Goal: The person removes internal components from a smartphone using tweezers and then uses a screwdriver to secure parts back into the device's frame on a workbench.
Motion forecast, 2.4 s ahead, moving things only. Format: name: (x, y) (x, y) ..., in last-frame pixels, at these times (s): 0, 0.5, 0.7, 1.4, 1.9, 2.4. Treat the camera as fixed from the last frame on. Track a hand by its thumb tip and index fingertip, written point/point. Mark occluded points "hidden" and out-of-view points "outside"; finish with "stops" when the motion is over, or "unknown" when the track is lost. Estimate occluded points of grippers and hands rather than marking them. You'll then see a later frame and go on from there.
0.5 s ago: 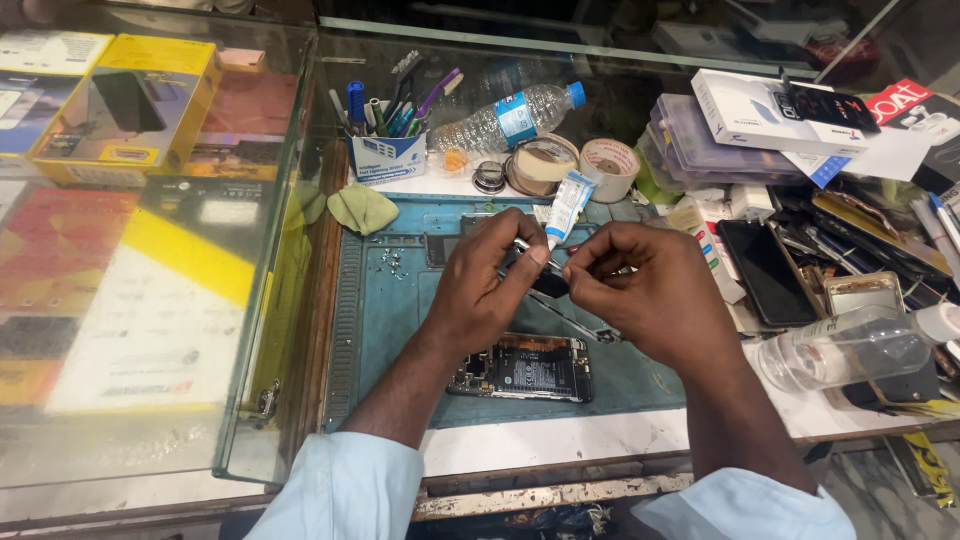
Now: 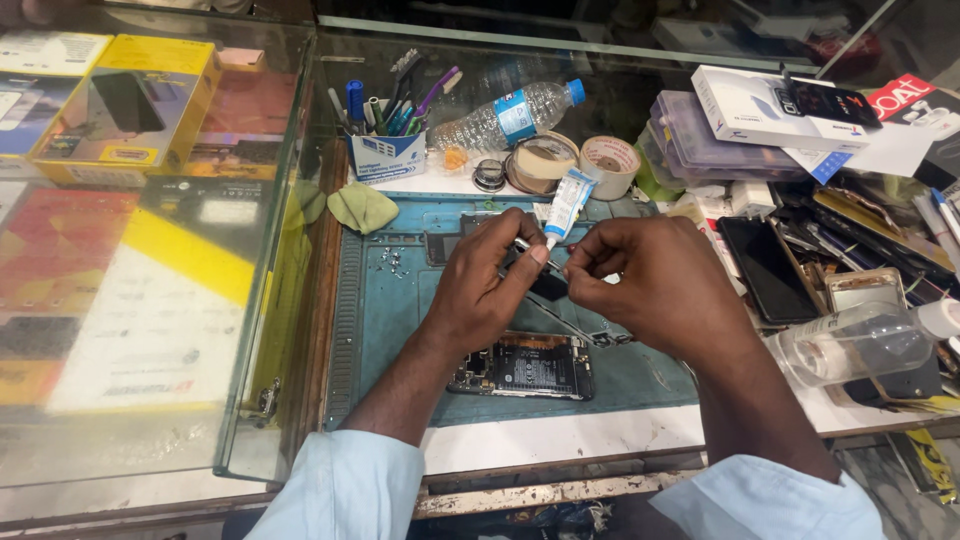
left hand: (542, 251)/(534, 251) (547, 260)/(536, 255) (551, 259)/(534, 254) (529, 243)/(516, 245) (523, 237)/(513, 244) (544, 255)/(546, 232)
right hand: (576, 286)/(582, 276) (576, 287)/(586, 281) (573, 287)/(580, 279) (554, 283)/(556, 258) (551, 273)/(554, 260) (574, 261)/(581, 251)

